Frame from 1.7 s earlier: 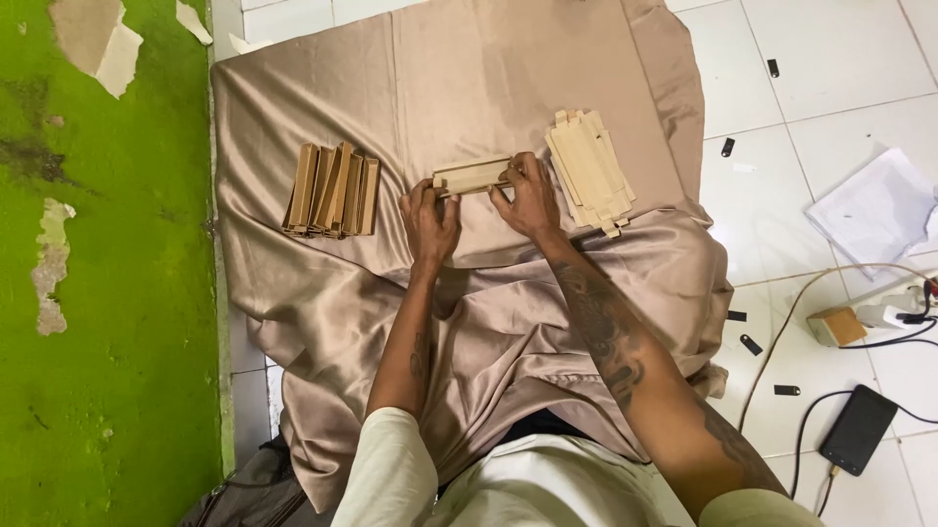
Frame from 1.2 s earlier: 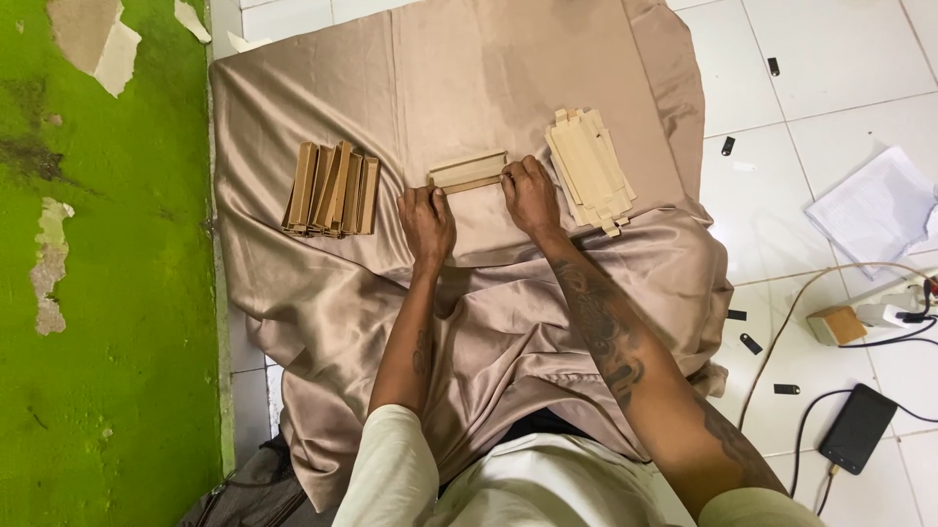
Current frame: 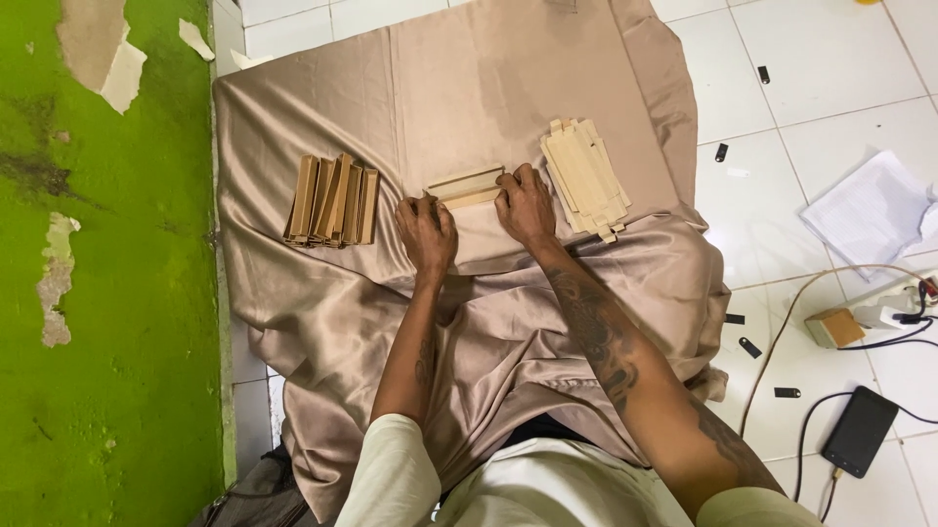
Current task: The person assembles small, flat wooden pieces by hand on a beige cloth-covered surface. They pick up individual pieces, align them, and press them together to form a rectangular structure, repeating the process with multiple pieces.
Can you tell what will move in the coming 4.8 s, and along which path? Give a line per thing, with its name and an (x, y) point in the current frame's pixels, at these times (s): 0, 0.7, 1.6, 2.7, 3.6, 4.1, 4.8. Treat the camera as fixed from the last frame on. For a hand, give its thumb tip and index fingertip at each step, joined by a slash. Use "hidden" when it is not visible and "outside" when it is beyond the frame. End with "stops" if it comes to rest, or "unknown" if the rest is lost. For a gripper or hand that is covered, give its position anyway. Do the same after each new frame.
left hand: (440, 207)/(434, 200) (459, 210)/(459, 206) (470, 228)/(462, 218) (486, 238)/(473, 211) (480, 239)/(477, 230) stops
right hand: (503, 193)/(500, 186) (480, 204)/(478, 203) (484, 228)/(474, 211) (510, 249)/(503, 219) (496, 237)/(505, 231) (495, 225)/(496, 220) (489, 224)/(497, 220)

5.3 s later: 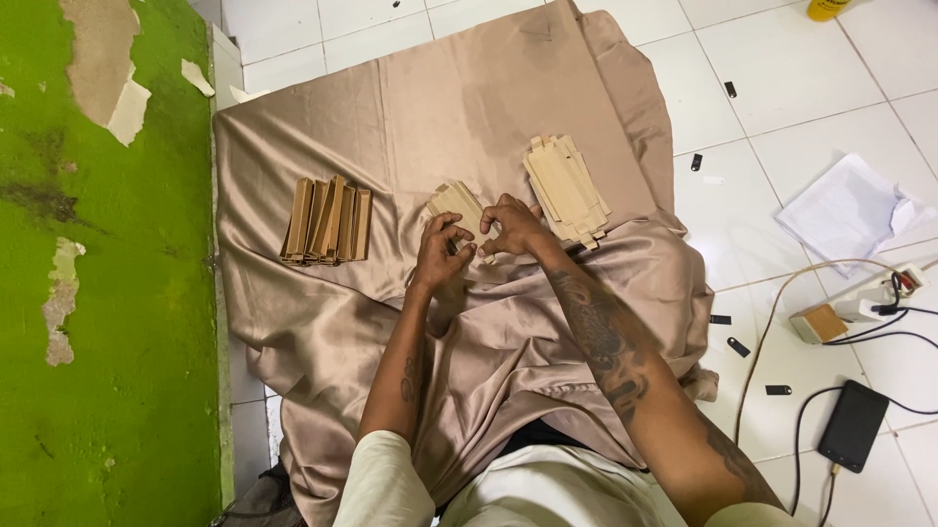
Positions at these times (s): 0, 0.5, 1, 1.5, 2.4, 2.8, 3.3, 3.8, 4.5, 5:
left hand: (472, 247)/(470, 239) (477, 249)/(471, 239) (477, 249)/(471, 238) (477, 248)/(470, 237) (477, 245)/(471, 237) (445, 196)/(428, 172) (456, 197)/(451, 184) (449, 188)/(443, 190) (443, 189)/(444, 191) (450, 200)/(445, 197)

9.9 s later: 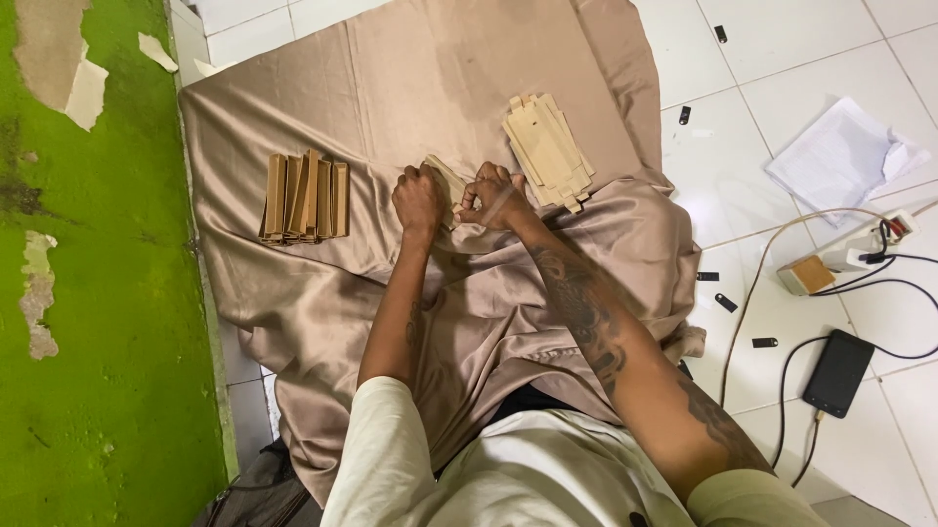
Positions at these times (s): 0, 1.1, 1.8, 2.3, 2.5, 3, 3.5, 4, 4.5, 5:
left hand: (428, 182)/(425, 178) (402, 183)/(400, 173) (405, 208)/(412, 203) (423, 219)/(421, 206) (420, 216)/(419, 201) (421, 217)/(420, 209) (420, 211)/(419, 206) (437, 209)/(434, 206) (455, 218)/(422, 206) (449, 222)/(431, 199)
right hand: (457, 219)/(468, 211) (457, 221)/(472, 212) (485, 198)/(470, 199) (487, 194)/(470, 193) (484, 199)/(473, 199) (475, 203)/(476, 197) (472, 199)/(464, 194) (450, 218)/(447, 208) (460, 215)/(466, 194) (465, 219)/(453, 198)

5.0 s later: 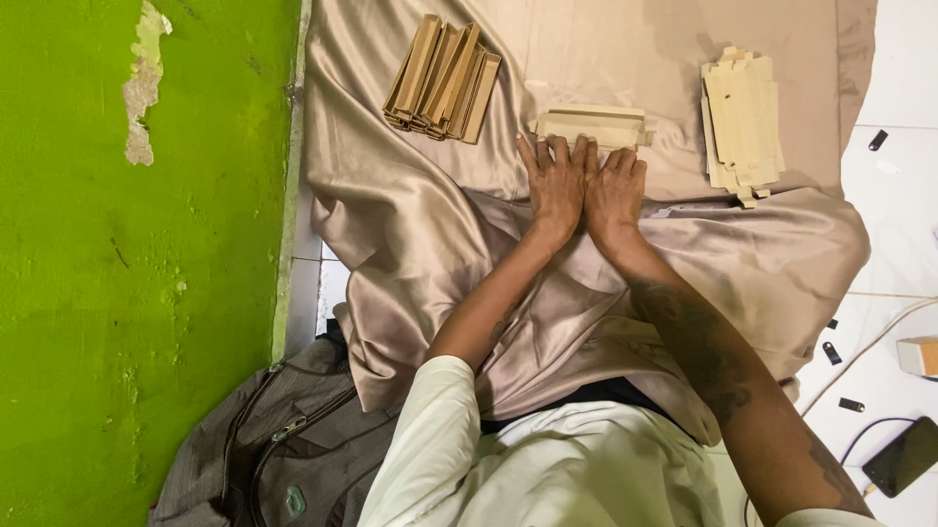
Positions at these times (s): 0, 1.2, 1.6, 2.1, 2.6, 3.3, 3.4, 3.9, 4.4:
tan cardboard box blank: (591, 127) (590, 128) (593, 129) (585, 133) (577, 134) (579, 151) (579, 147) (585, 135) (585, 141)
left hand: (583, 171)/(578, 138) (575, 174)/(574, 139) (583, 163)/(573, 134) (586, 173)/(591, 144) (589, 174)/(587, 151) (580, 164)/(574, 139) (571, 143)/(566, 129) (579, 146)/(571, 132) (572, 153)/(566, 147)
right hand: (599, 174)/(594, 146) (596, 171)/(590, 143) (605, 172)/(610, 150) (602, 169)/(606, 141) (582, 134)/(585, 118) (592, 147)/(585, 141) (586, 163)/(584, 143) (599, 148)/(597, 139) (594, 150)/(593, 143)

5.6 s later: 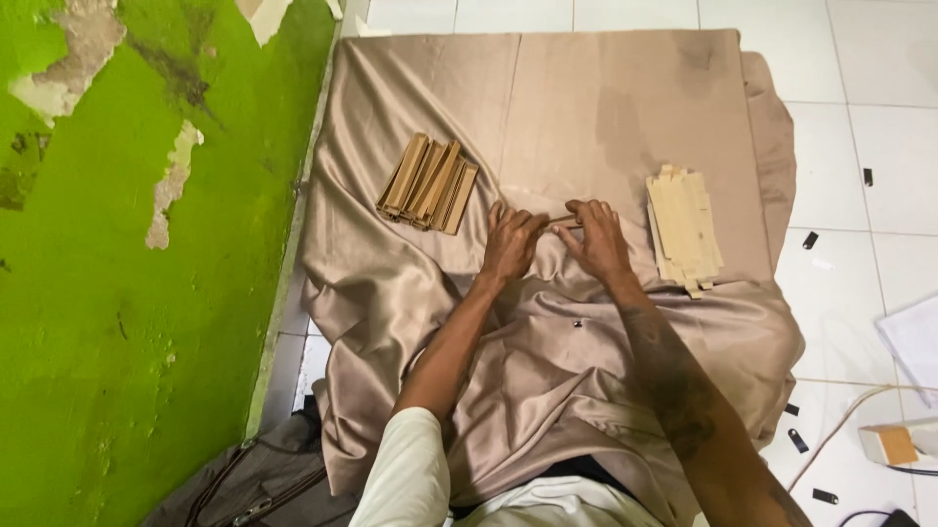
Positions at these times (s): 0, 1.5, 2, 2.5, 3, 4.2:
left hand: (542, 230)/(548, 220) (563, 242)/(564, 237) (565, 238)/(565, 231) (581, 231)/(577, 230) (573, 226)/(568, 220) (572, 224)/(575, 222)
right hand: (555, 230)/(566, 208) (572, 248)/(570, 231) (592, 238)/(594, 225) (591, 230)/(598, 220) (579, 229)/(580, 223) (589, 222)/(586, 211)

